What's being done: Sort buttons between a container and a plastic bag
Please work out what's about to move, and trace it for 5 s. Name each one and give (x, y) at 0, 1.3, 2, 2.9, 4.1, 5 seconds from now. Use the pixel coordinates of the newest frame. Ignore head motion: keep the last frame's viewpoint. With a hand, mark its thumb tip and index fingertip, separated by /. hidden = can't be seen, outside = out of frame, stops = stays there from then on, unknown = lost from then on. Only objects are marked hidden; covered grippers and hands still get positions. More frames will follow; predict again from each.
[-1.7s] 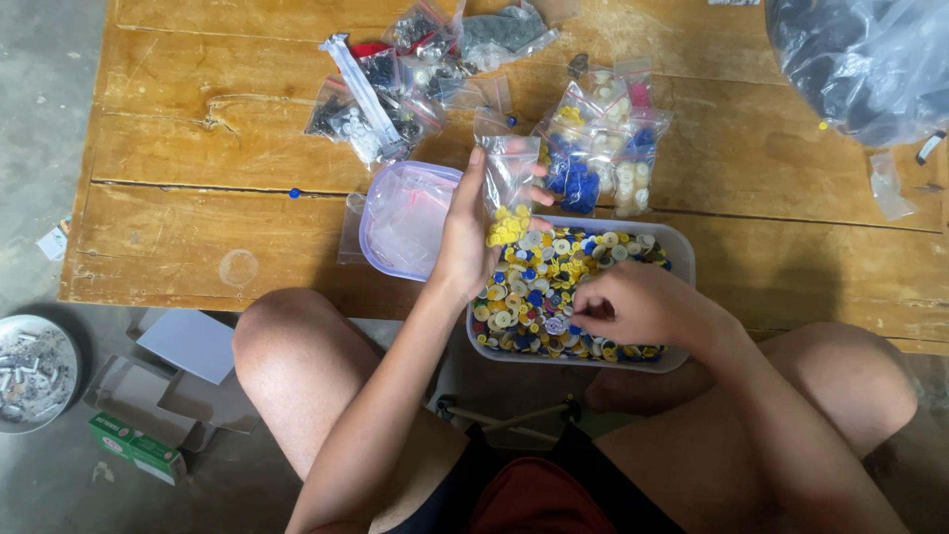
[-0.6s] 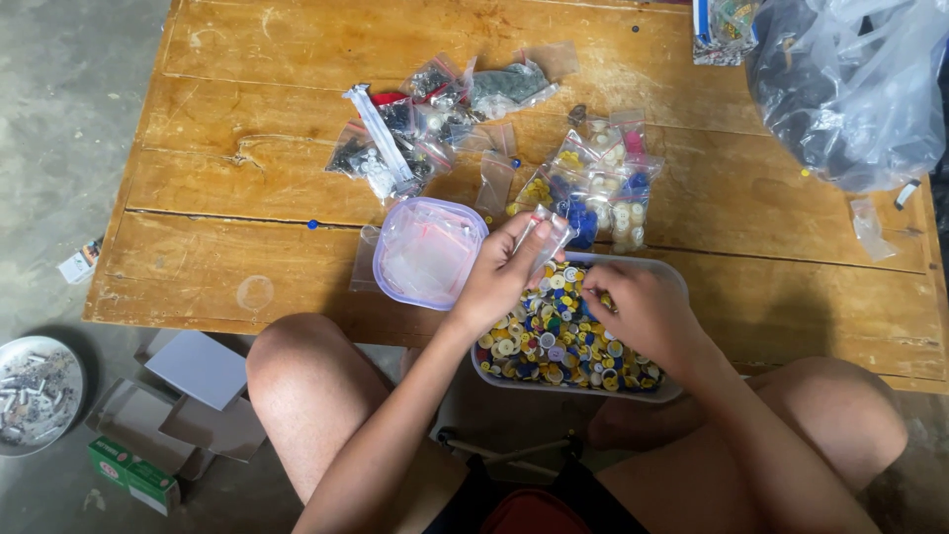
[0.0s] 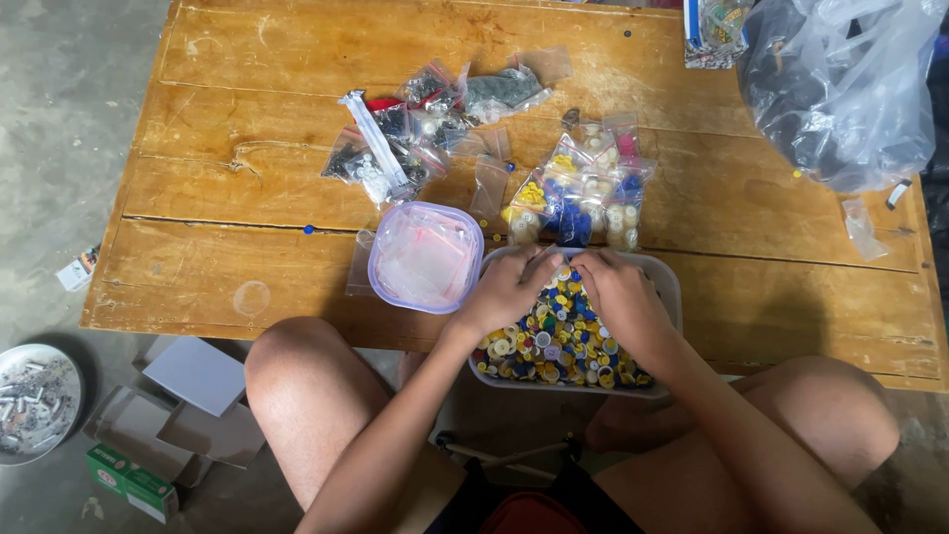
small clear zip bag of yellow buttons: (546, 264) (550, 233) (538, 239) (541, 227) (549, 241) (549, 240)
left hand: (558, 251)/(552, 263) (561, 245)/(551, 205) (529, 219)/(563, 231) (554, 235)/(550, 200) (561, 251)/(555, 214) (560, 247)/(555, 211)
right hand: (584, 265)/(578, 264) (568, 308)/(608, 268) (565, 300)/(566, 274) (619, 266)/(591, 255) (599, 284)/(570, 263) (589, 281)/(575, 272)

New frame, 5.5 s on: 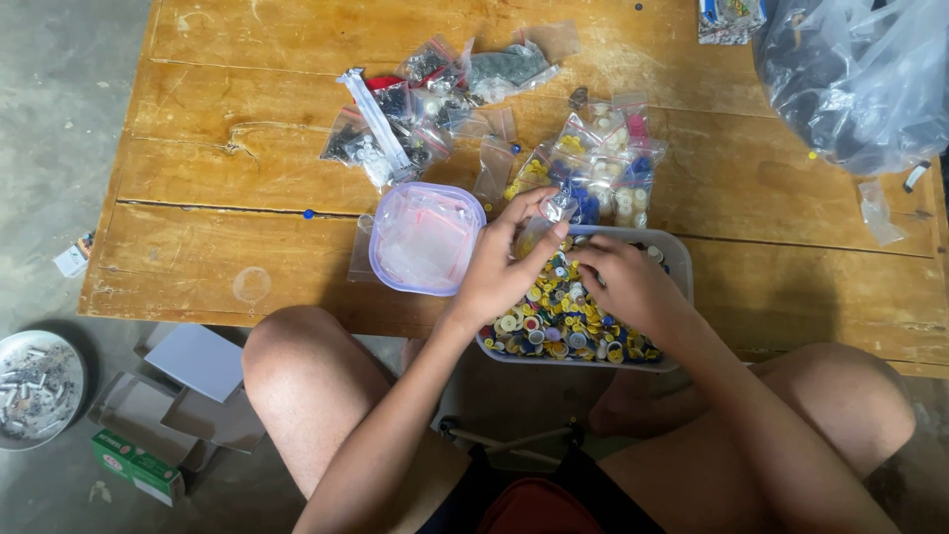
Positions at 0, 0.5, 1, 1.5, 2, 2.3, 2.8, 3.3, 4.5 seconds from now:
small clear zip bag of yellow buttons: (549, 218) (547, 217) (547, 218) (540, 213) (540, 215) (547, 220) (563, 259) (570, 256) (538, 226)
small yellow button: hidden hidden hidden hidden hidden (572, 263) (587, 248) hidden hidden
left hand: (561, 225)/(556, 186) (560, 226)/(555, 188) (560, 225)/(558, 189) (542, 205)/(559, 193) (545, 209)/(558, 193) (559, 221)/(561, 193) (584, 272)/(584, 223) (589, 258)/(597, 242) (564, 230)/(547, 188)
right hand: (578, 267)/(574, 265) (589, 273)/(591, 270) (588, 283)/(588, 288) (559, 284)/(557, 284) (552, 287)/(550, 286) (580, 267)/(574, 259) (598, 249)/(586, 236) (602, 252)/(595, 240) (547, 302)/(559, 266)

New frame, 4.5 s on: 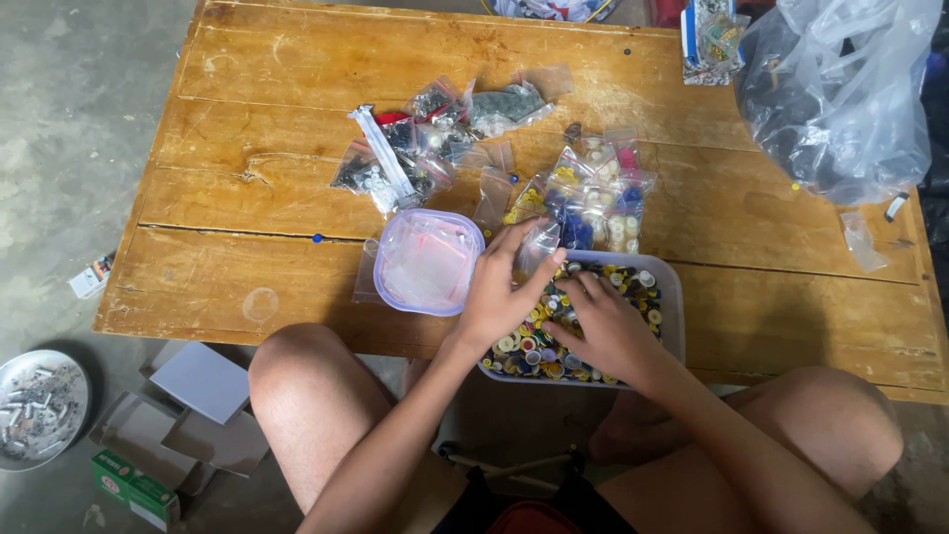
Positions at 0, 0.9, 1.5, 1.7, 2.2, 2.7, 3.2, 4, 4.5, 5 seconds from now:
small clear zip bag of yellow buttons: (537, 249) (527, 244) (516, 238) (513, 241) (521, 242) (523, 242) (549, 274) (552, 274) (555, 282) (571, 252)
small yellow button: hidden hidden hidden hidden hidden (556, 274) (573, 262) (574, 266) hidden hidden
left hand: (561, 253)/(545, 215) (507, 225)/(544, 233) (514, 224)/(534, 228) (508, 224)/(530, 232) (521, 224)/(538, 242) (539, 235)/(542, 224) (577, 279)/(580, 256) (577, 271)/(587, 265) (563, 266)/(577, 281) (569, 278)/(567, 271)
right hand: (547, 323)/(558, 289) (577, 295)/(557, 275) (557, 290)/(540, 287) (530, 312)/(520, 297) (531, 301)/(532, 298) (565, 279)/(556, 273) (584, 270)/(575, 257) (581, 272)/(576, 258) (569, 290)/(557, 272) (609, 248)/(608, 241)

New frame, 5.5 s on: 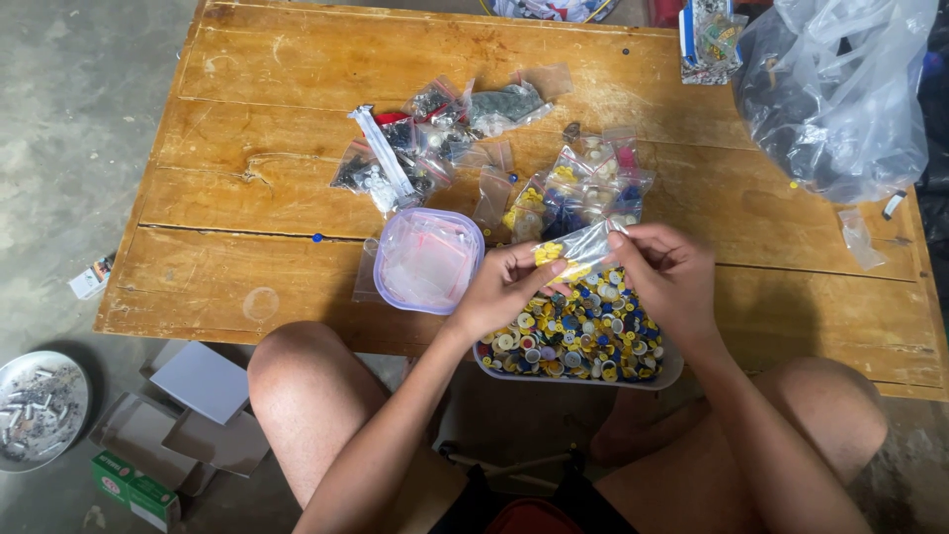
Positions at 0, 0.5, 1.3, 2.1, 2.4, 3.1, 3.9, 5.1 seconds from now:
small clear zip bag of yellow buttons: (575, 251) (572, 254) (562, 271) (523, 251) (505, 255) (518, 262) (542, 274) (545, 261)
left hand: (568, 268)/(575, 259) (571, 284)/(566, 227) (576, 293)/(571, 250) (511, 236)/(545, 221) (490, 225)/(533, 215) (497, 228)/(548, 223) (568, 285)/(561, 250) (561, 266)/(556, 239)
right hand: (610, 238)/(610, 233) (606, 246)/(606, 237) (595, 250)/(584, 244) (554, 312)/(554, 295) (582, 305)/(578, 294) (547, 349)/(537, 329) (567, 319)/(554, 314) (572, 306)/(576, 294)

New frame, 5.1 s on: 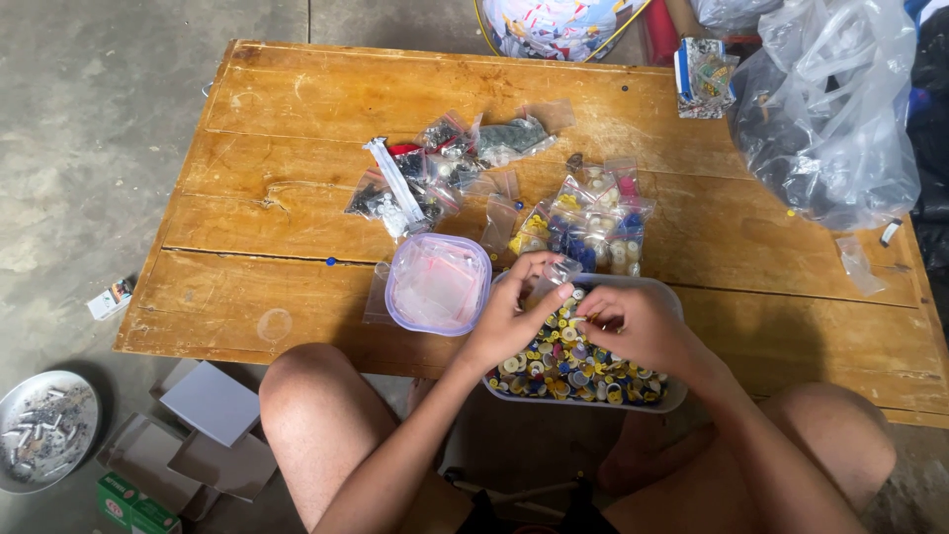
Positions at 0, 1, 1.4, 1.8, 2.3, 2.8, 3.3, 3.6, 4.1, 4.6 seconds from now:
small clear zip bag of yellow buttons: (550, 280) (559, 294) (563, 294) (558, 286) (561, 291) (561, 295) (568, 281) (568, 279) (571, 284) (570, 294)
left hand: (565, 285)/(561, 260) (580, 313)/(577, 268) (580, 314)/(582, 271) (576, 302)/(575, 262) (576, 311)/(577, 269) (574, 316)/(581, 268) (572, 316)/(577, 276) (557, 302)/(552, 262) (561, 303)/(561, 262) (570, 315)/(576, 275)
right hand: (576, 325)/(580, 313) (603, 296)/(602, 279) (601, 296)/(598, 279) (609, 286)/(606, 272) (613, 285)/(599, 275) (596, 289)/(586, 276) (598, 302)/(580, 297) (617, 289)/(591, 283) (600, 302)/(586, 284) (593, 314)/(582, 297)

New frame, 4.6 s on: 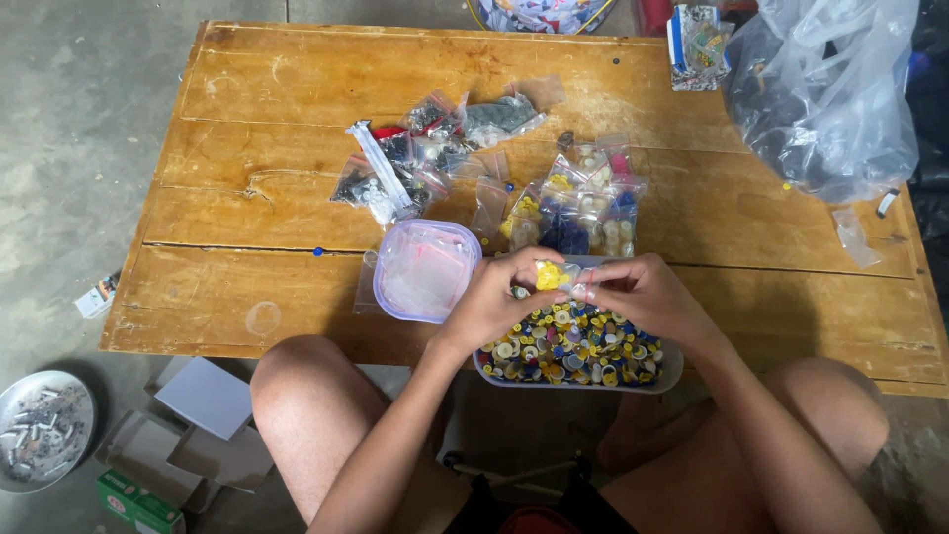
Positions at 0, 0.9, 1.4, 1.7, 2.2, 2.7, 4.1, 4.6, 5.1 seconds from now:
small clear zip bag of yellow buttons: (562, 277) (561, 277) (566, 297) (563, 280) (562, 280) (509, 247) stops
left hand: (561, 300)/(567, 258) (556, 293)/(560, 258) (573, 311)/(588, 266) (561, 305)/(565, 259) (570, 304)/(576, 243) (503, 231)/(531, 213) (480, 214)/(524, 209) stops
right hand: (586, 297)/(575, 280) (589, 298)/(579, 283) (573, 299)/(569, 282) (596, 278)/(585, 271) (584, 278)/(567, 266) (589, 294)/(586, 278) (575, 286)/(564, 277) (561, 275)/(551, 259) (560, 268)/(544, 263)

